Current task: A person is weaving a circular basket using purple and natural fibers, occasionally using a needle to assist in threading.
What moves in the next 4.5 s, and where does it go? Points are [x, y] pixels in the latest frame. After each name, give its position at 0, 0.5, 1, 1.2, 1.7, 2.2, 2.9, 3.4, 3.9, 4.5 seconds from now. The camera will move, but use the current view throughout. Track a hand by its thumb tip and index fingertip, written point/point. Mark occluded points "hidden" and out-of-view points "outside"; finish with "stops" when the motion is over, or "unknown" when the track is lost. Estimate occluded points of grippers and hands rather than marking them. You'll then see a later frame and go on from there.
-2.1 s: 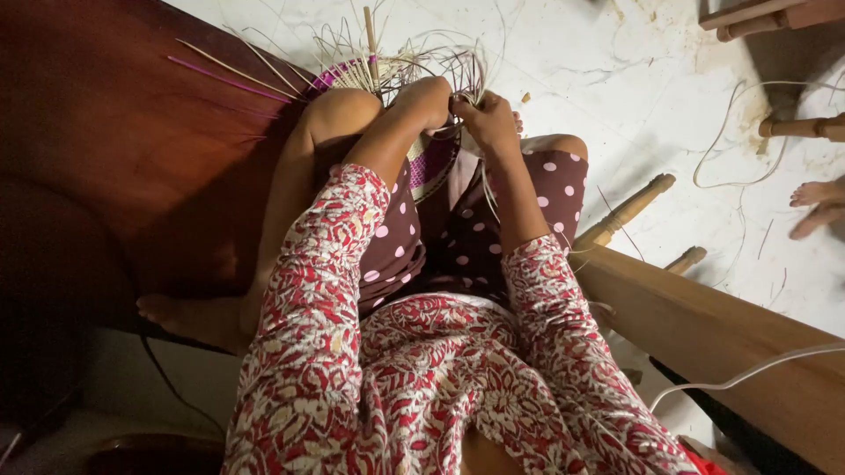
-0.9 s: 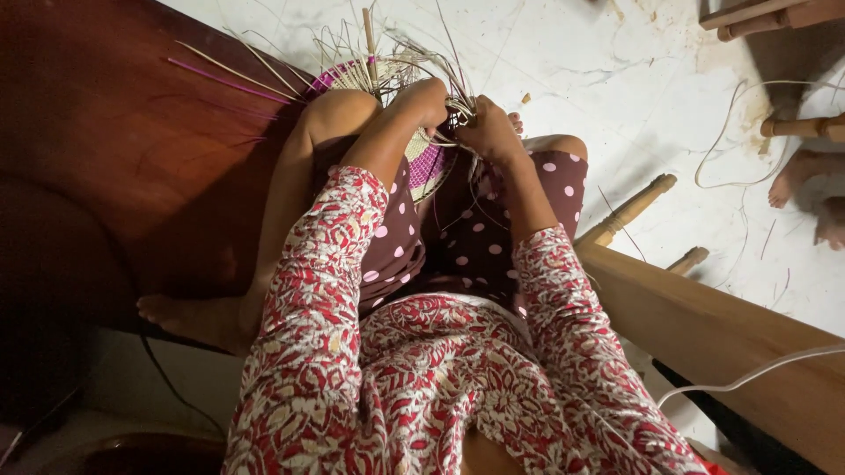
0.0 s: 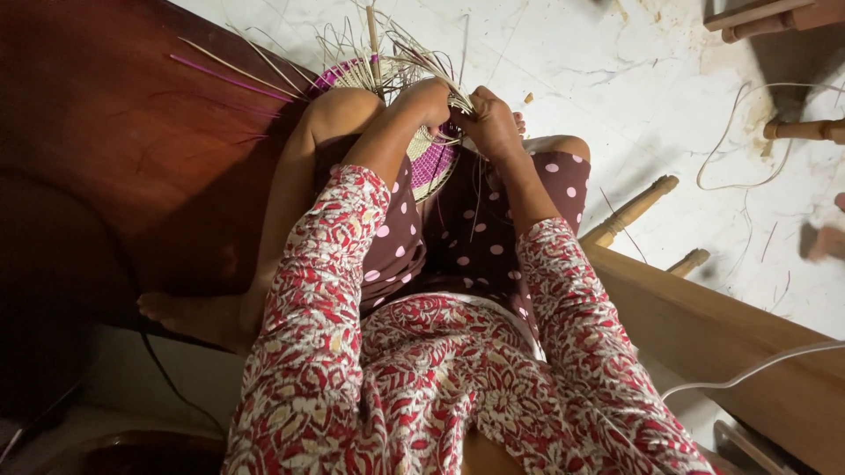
left hand: [437, 128]/[437, 91] [447, 116]/[441, 117] [449, 119]/[446, 120] [452, 117]/[447, 121] [451, 115]/[445, 121] [454, 123]/[444, 109] [443, 119]/[446, 115] [442, 122]/[445, 120] [438, 118]/[440, 119] [449, 112]/[445, 121]
right hand: [454, 116]/[475, 122] [462, 104]/[464, 110] [449, 127]/[478, 120] [453, 128]/[465, 132] [455, 127]/[460, 120] [464, 124]/[462, 127] [457, 122]/[460, 143] [447, 155]/[442, 167] [458, 102]/[472, 112] [468, 114]/[477, 121]

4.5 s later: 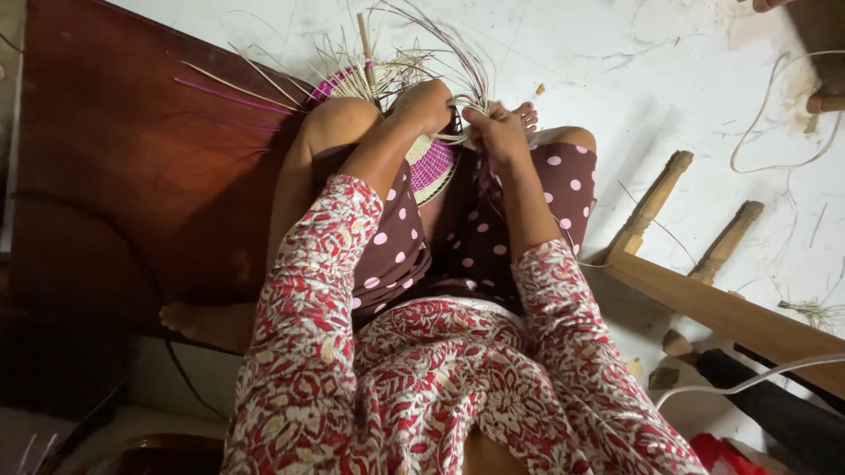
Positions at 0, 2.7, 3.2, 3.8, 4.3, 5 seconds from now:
purple and cream woven basket: [391, 131] [417, 136] [402, 136] stops
left hand: [447, 111]/[444, 121] outside [462, 126]/[466, 120] [485, 112]/[489, 109] [445, 105]/[451, 110] [466, 110]/[458, 117]
right hand: [465, 111]/[475, 118] [528, 275]/[517, 271] [540, 281]/[517, 278] [468, 129]/[465, 127] [457, 113]/[454, 125] [456, 118]/[458, 112]

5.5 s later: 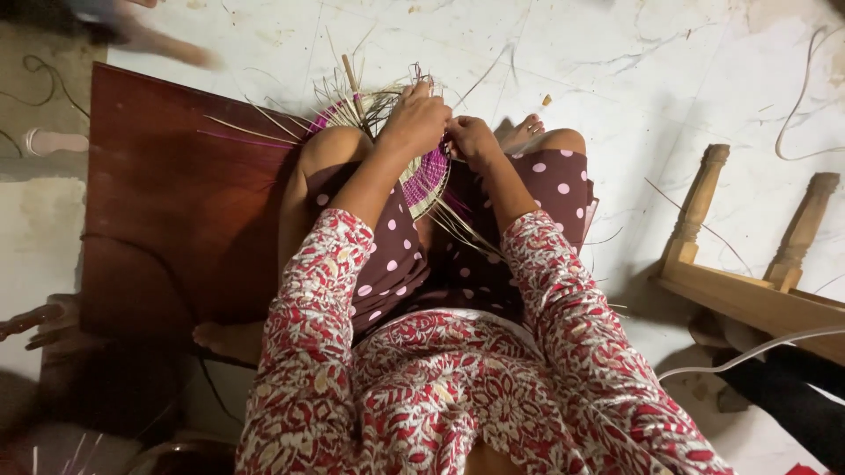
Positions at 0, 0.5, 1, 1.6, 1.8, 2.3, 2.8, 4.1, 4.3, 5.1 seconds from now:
purple and cream woven basket: [388, 150] [389, 150] [388, 148] [389, 151] [390, 151] [396, 150] [390, 144] [404, 126] [421, 115] [524, 95]
left hand: [440, 118]/[444, 124] [469, 101]/[468, 103] [442, 121]/[438, 124] [494, 63]/[507, 55] [451, 112]/[447, 116] [452, 78]/[457, 79] [314, 85]/[296, 130] [300, 172]/[300, 179] [338, 140]/[339, 145] [401, 121]/[400, 106]
right hand: [444, 121]/[444, 133] [445, 123]/[447, 120] [447, 115]/[444, 125] [444, 114]/[446, 123] [446, 119]/[447, 130] [432, 138]/[439, 122] [444, 130]/[441, 126] [491, 102]/[478, 90] [519, 102]/[511, 84] [618, 115]/[622, 93]

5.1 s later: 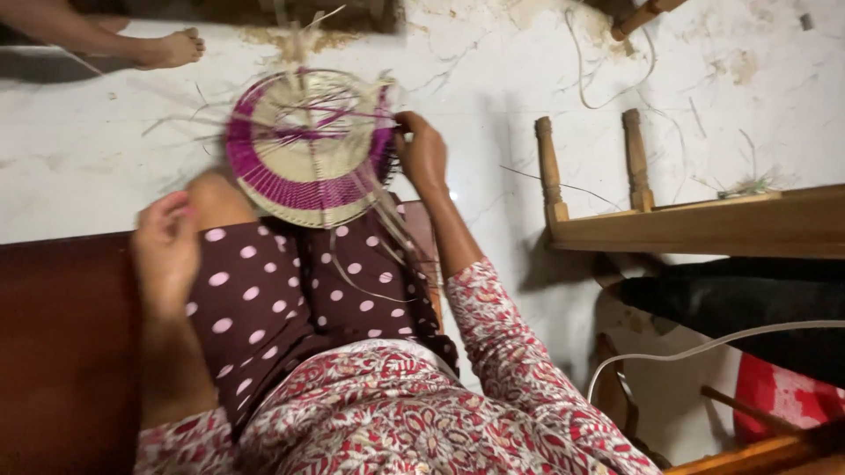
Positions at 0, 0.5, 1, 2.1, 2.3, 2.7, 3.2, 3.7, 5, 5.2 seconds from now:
purple and cream woven basket: [310, 148] [276, 182] [277, 249] [273, 279] [276, 272] [295, 262] [302, 268] [298, 269] [290, 262] [301, 263]
left hand: [194, 211]/[190, 198] [195, 244]/[193, 227] [212, 228]/[213, 216] [292, 255]/[294, 260] [305, 257]/[313, 253] [317, 235]/[323, 240] [324, 246]/[329, 245] [327, 249]/[333, 255] [313, 249]/[320, 254] [317, 246]/[324, 252]
right hand: [398, 136]/[392, 118] [358, 171]/[357, 157] [351, 224]/[347, 207] [366, 247]/[356, 231] [367, 246]/[358, 231] [370, 237]/[362, 223] [378, 239]/[373, 227] [366, 215]/[368, 211] [392, 295]/[390, 270] [452, 351]/[455, 341]

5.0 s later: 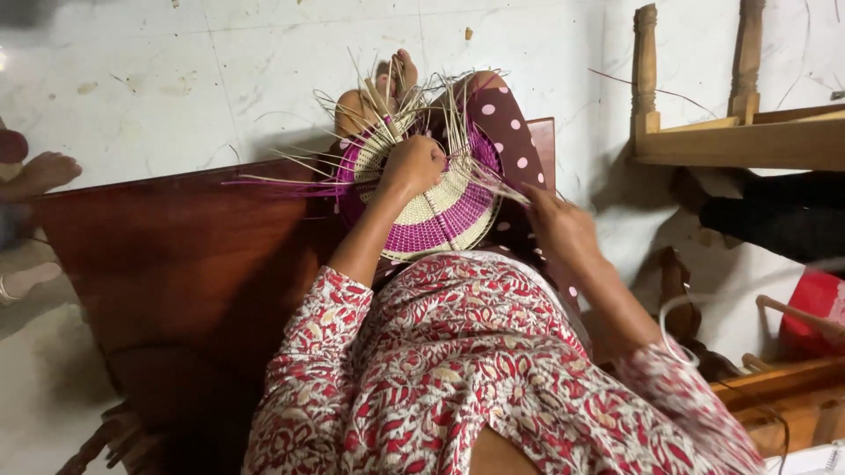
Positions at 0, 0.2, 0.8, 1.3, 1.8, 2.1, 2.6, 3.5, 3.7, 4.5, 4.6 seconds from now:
left hand: [442, 169]/[446, 174] [443, 166]/[448, 171] [442, 158]/[444, 163] [436, 159]/[436, 164] [437, 158]/[438, 138] [441, 159]/[446, 147] [443, 156]/[442, 145] [439, 152]/[444, 139] [442, 157]/[443, 144] stops
right hand: [528, 214]/[525, 189] [576, 265]/[576, 257] [451, 122]/[465, 132] [459, 96]/[467, 117] [457, 147]/[457, 146] [448, 122]/[443, 132] [446, 135]/[449, 129] [456, 151]/[459, 148] [452, 134]/[451, 136] [453, 158]/[465, 166] [451, 158]/[466, 156]

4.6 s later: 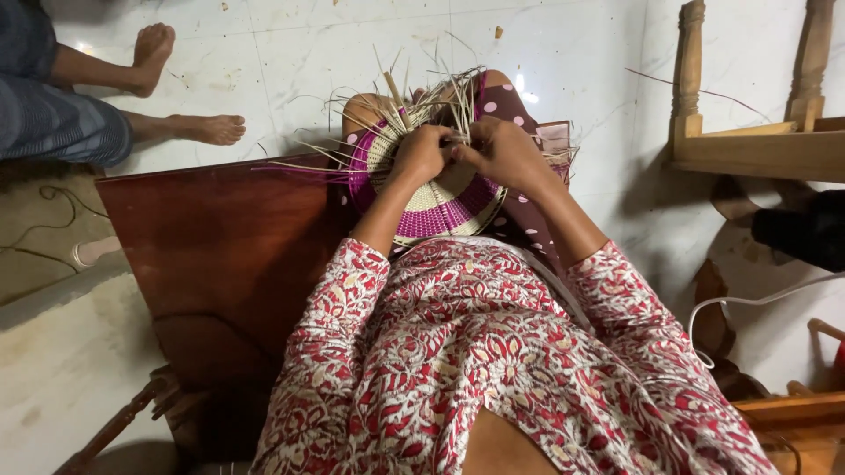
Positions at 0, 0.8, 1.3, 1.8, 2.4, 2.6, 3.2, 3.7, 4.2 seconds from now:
right hand: [456, 158]/[472, 157] [473, 158]/[483, 152] [454, 110]/[457, 117] [460, 138]/[466, 130] [467, 160]/[481, 156] [466, 160]/[481, 157] [465, 153]/[473, 145] stops

